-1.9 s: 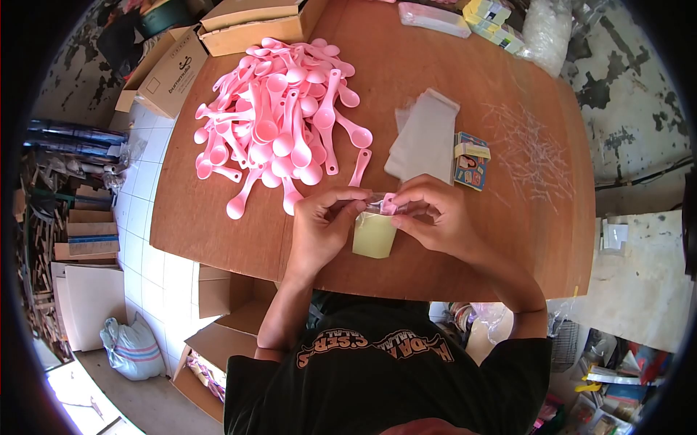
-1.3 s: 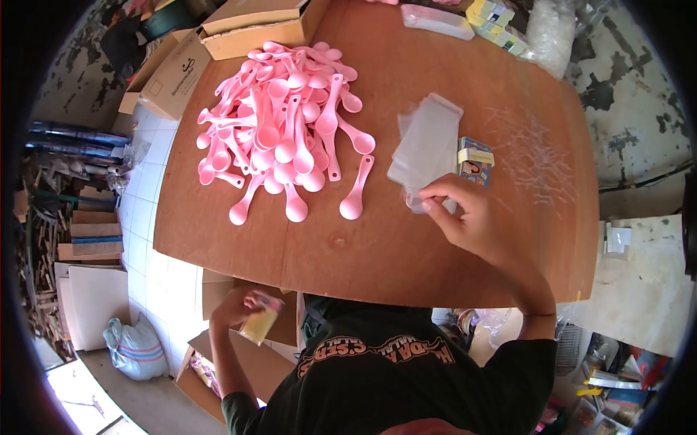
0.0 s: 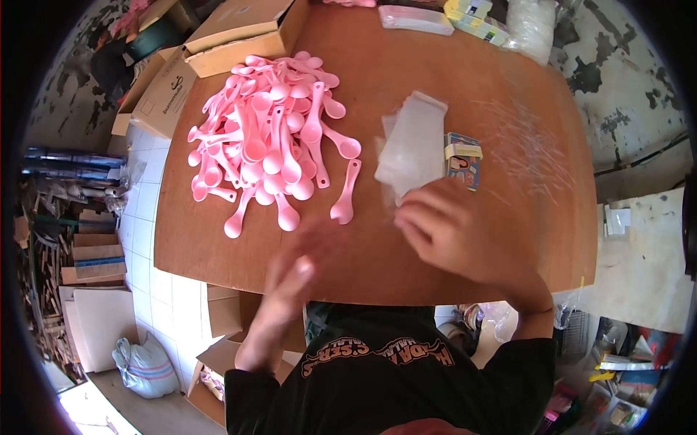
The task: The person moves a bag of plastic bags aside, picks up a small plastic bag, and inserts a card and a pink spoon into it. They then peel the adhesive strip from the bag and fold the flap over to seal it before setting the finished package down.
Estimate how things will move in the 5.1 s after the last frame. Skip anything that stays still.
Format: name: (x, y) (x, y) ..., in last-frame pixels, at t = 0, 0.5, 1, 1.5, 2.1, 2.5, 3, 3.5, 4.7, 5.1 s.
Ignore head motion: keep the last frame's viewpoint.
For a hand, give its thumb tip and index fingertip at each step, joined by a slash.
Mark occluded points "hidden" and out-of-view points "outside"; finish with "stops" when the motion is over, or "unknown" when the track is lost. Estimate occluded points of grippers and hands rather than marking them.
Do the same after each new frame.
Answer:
small clear plastic bag: (396, 198) (385, 221) (380, 216) (344, 200) (369, 206) (372, 200) (363, 209) (362, 211) (370, 221) (370, 224)
blue picture card with yellow back: (463, 161) (463, 161) (464, 165) (414, 210) (384, 220) (380, 207) (370, 216) (362, 215) (374, 227) (370, 224)
left hand: (304, 259)/(317, 219) (392, 229)/(402, 216) (377, 214)/(382, 195) (350, 193)/(348, 176) (383, 208)/(385, 195) (399, 224)/(408, 208) (375, 214)/(390, 198) (362, 210)/(377, 194) (367, 209)/(384, 188) (369, 218)/(379, 192)
right hand: (408, 216)/(412, 216) (472, 191)/(471, 175) (481, 197)/(481, 191) (436, 238)/(441, 229) (414, 240)/(428, 212) (407, 240)/(418, 219) (425, 238)/(435, 234) outside/(543, 419) (398, 235)/(395, 229) (394, 234)/(391, 237)

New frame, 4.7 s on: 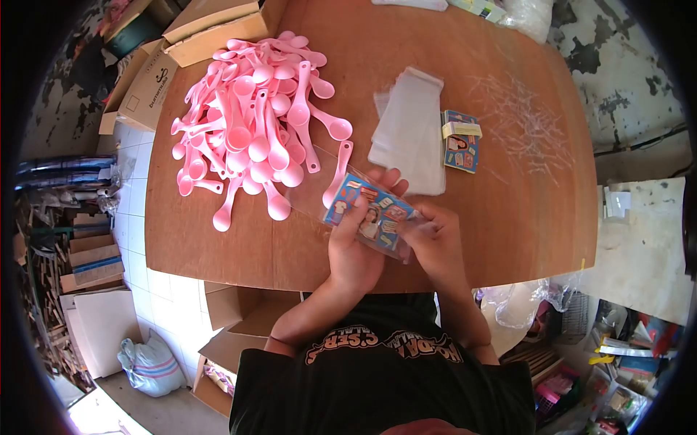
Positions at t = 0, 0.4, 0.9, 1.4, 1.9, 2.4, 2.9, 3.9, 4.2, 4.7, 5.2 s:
small clear plastic bag: (365, 209) (365, 211) (356, 209) (294, 214) (294, 202) (322, 204) (304, 201) (425, 219) (417, 239) (418, 230) (427, 231)
blue picture card with yellow back: (370, 214) (365, 211) (350, 202) (266, 198) (260, 190) (295, 187) (273, 188) (366, 249) (403, 272) (407, 268) (411, 264)
pink plastic spoon: (338, 175) (338, 175) (338, 175) (338, 175) (384, 204) (369, 234) (393, 265) (427, 250) (407, 260) (418, 257) (428, 255)
thin adhesive backing strip: hidden hidden hidden hidden hidden hidden hidden hidden hidden (423, 198) (447, 185)
left hand: (361, 196)/(380, 172) (364, 206)/(374, 177) (368, 211)/(382, 184) (271, 196)/(283, 169) (248, 178)/(271, 156) (291, 176)/(314, 159) (259, 168)/(286, 163) (420, 232)/(403, 173) (406, 219)/(416, 198) (414, 242)/(421, 200) (397, 233)/(415, 194)
right hand: (396, 222)/(392, 216) (392, 222)/(388, 224) (400, 216)/(412, 209) (356, 159)/(334, 154) (424, 216)/(419, 211) (412, 256)/(402, 248) (438, 269)/(437, 269) (443, 221)/(443, 211) (436, 215)/(435, 201) (437, 209)/(439, 199) (461, 175)/(464, 172)

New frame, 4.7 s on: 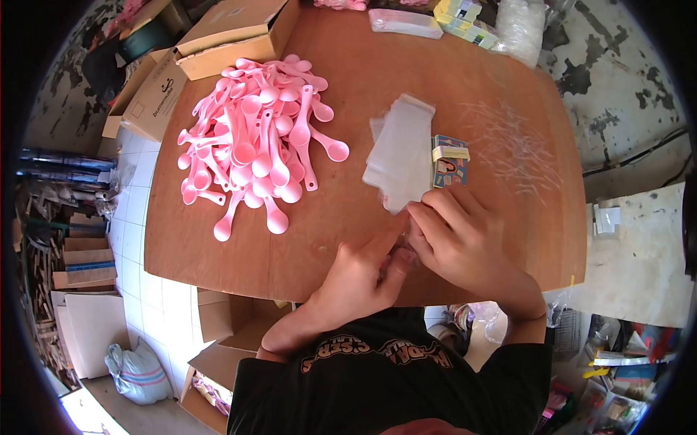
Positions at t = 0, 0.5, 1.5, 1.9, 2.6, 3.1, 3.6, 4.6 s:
small clear plastic bag: (405, 241) (414, 243) (383, 210) (377, 220) (381, 214) (380, 214) (382, 218) (377, 217)
blue picture card with yellow back: (395, 275) (398, 273) hidden hidden hidden hidden hidden (384, 235)
pink plastic spoon: (401, 254) (406, 256) (381, 213) (377, 227) (377, 219) (375, 220) (379, 224) (371, 223)
thin adhesive backing strip: (409, 212) (431, 201) (488, 105) hidden hidden hidden hidden hidden
left hand: (401, 252)/(408, 215) (386, 244)/(403, 209) (366, 207)/(370, 179) (360, 218)/(365, 190) (358, 212)/(362, 185) (361, 214)/(359, 181) (360, 216)/(363, 186) (384, 226)/(376, 197)
right hand: (422, 223)/(423, 213) (445, 192)/(447, 189) (511, 107)/(501, 91) (533, 137)/(534, 129) (542, 126)/(540, 119) (441, 158)/(416, 136) (532, 139)/(523, 131) (403, 203)/(398, 181)

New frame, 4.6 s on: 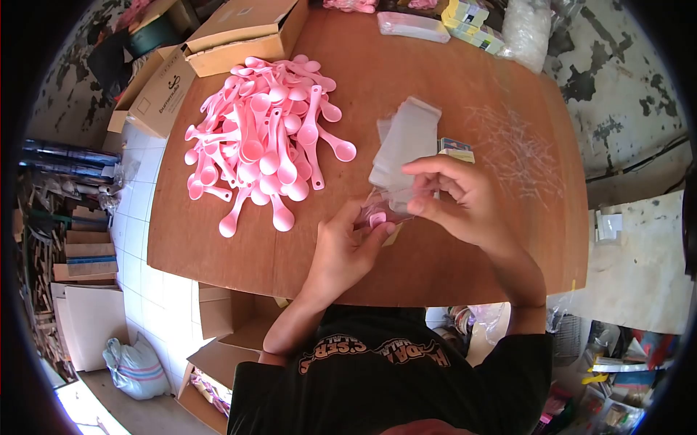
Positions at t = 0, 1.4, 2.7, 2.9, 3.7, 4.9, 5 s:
small clear plastic bag: (383, 215) (387, 223) (380, 254) (381, 251) (373, 244) (350, 285) (316, 307)
blue picture card with yellow back: (390, 234) (393, 245) (378, 268) (379, 265) (372, 258) (347, 294) (317, 314)
pink plastic spoon: (378, 221) (378, 224) (375, 230) (375, 226) (367, 224) (334, 272) (296, 296)
left hand: (390, 225)/(383, 196) (392, 230)/(382, 194) (352, 219)/(368, 221) (351, 218)/(367, 218) (346, 212)/(361, 212) (332, 287)/(325, 267) (298, 312)/(283, 291)
right hand: (410, 202)/(405, 181) (464, 196)/(460, 180) (419, 223)/(408, 232) (419, 227)/(405, 233) (402, 250)/(389, 224) (421, 250)/(420, 241) (455, 224)/(453, 214)

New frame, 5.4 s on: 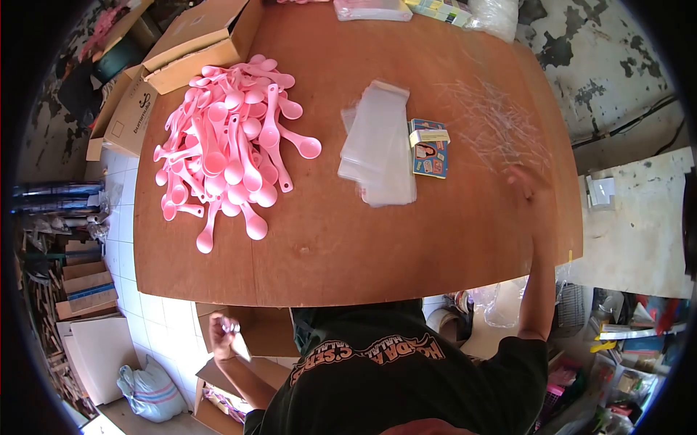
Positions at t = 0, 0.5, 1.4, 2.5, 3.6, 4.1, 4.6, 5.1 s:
small clear plastic bag: (236, 339) (274, 313) stops
blue picture card with yellow back: (240, 347) (274, 313) stops
stack of clear plastic bags: (379, 142) (379, 142) (378, 151) (363, 172) (378, 215) (388, 220) (390, 216) (399, 197)
left hand: (233, 333)/(220, 315) (268, 320)/(271, 310) (375, 232)/(353, 193) (379, 248)/(361, 202) (337, 229)/(307, 190) (344, 233)/(341, 204) (332, 225)/(345, 185) (341, 215)/(347, 190)
right hand: (510, 181)/(511, 169) (407, 160)/(407, 148) (370, 123)/(369, 93) (346, 168)/(361, 143) (381, 215)/(352, 187) (435, 227)/(425, 202) (436, 219)/(433, 189) (448, 189)/(441, 172)

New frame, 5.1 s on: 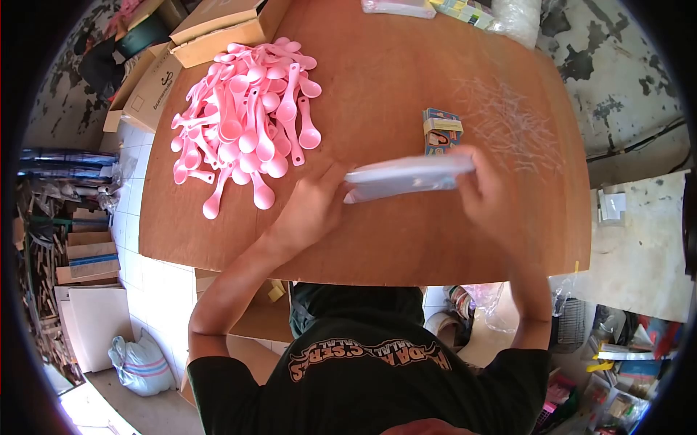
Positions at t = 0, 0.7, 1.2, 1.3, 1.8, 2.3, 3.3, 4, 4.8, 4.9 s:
stack of clear plastic bags: (407, 176) (392, 103) stops
small clear plastic bag: hidden hidden (390, 105) (390, 105) (356, 169) (355, 172) (352, 166) (353, 165) (355, 165) (363, 175)
blue picture card with yellow back: (442, 134) (442, 134) (442, 134) (442, 134) (442, 134) (436, 133) (406, 197) (428, 191) (378, 193) (372, 184)
left hand: (348, 188)/(357, 164) (378, 187)/(365, 153) (403, 232)/(406, 198) (395, 210)/(398, 184) (364, 185)/(376, 174) (360, 185)/(368, 169) (360, 169)/(367, 159) (356, 161)/(361, 149) (364, 167)/(379, 156) (371, 173)/(388, 164)
right hand: (457, 173)/(451, 155) (397, 68)/(385, 60) (400, 126)/(399, 122) (400, 124)/(398, 123) (432, 169)/(430, 158) (449, 158)/(449, 149) (419, 234)/(424, 221) (439, 232)/(442, 221) (395, 229)/(397, 221) (396, 226)/(398, 215)

